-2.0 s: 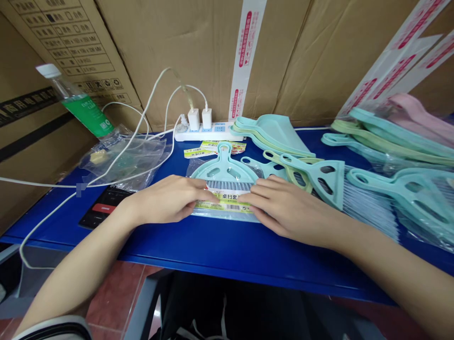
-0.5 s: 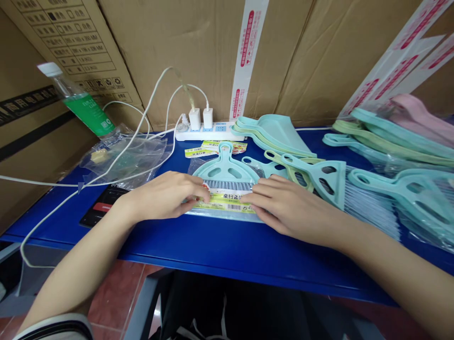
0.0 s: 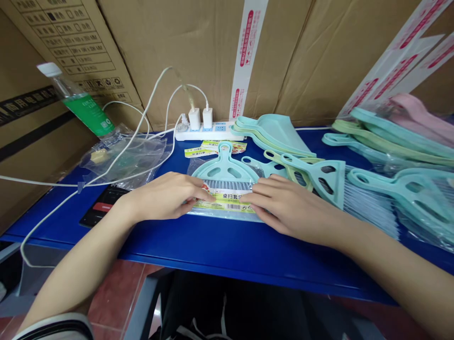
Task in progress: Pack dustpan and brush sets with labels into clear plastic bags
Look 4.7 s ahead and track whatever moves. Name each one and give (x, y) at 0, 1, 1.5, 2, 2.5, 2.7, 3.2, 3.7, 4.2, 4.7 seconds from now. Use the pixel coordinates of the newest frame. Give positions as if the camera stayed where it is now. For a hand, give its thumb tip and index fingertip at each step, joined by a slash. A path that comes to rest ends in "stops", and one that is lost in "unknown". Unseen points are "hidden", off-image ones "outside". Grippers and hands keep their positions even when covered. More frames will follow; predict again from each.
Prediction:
left hand: (193, 198)/(213, 205) (192, 198)/(209, 207) (191, 200)/(207, 207) (192, 199)/(208, 207) (192, 198)/(208, 206) (192, 198)/(212, 204) (191, 198)/(209, 207) (190, 197)/(209, 205) (192, 199)/(207, 207) (187, 194)/(201, 206)

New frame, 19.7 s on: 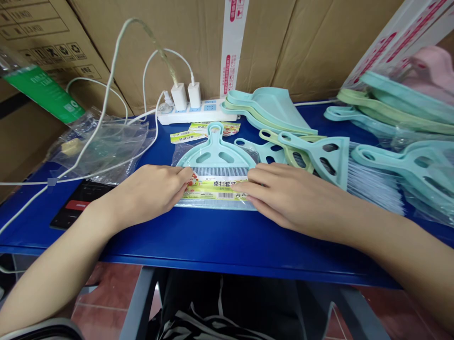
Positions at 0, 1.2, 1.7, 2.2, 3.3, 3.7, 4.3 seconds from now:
right hand: (249, 193)/(236, 196) (250, 193)/(239, 196) (250, 193)/(238, 194) (248, 193)/(238, 195) (253, 179)/(241, 184) (244, 185)/(235, 189) (250, 179)/(251, 167)

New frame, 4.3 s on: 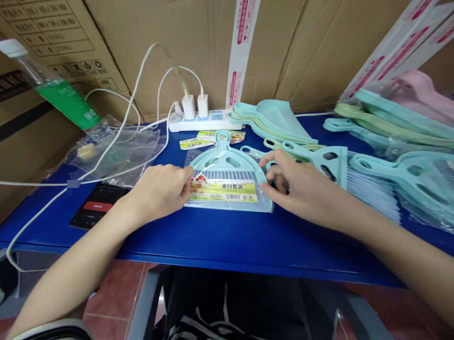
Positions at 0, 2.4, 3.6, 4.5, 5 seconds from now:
bagged mint dustpan and brush set with label: (226, 176) outside outside stops
mint dustpan: (278, 120) (278, 120) (288, 113) (237, 137) (226, 181)
mint hand brush: (336, 166) (336, 166) (366, 172) (373, 164) (341, 161)
left hand: (182, 185)/(182, 188) (207, 189)/(199, 196) (276, 132)/(273, 131) (231, 158)/(210, 167) (203, 202)/(192, 221)
right hand: (258, 183)/(259, 172) (438, 158)/(397, 147) (324, 151)/(314, 141) (346, 134)/(344, 121) (318, 147)/(310, 132)

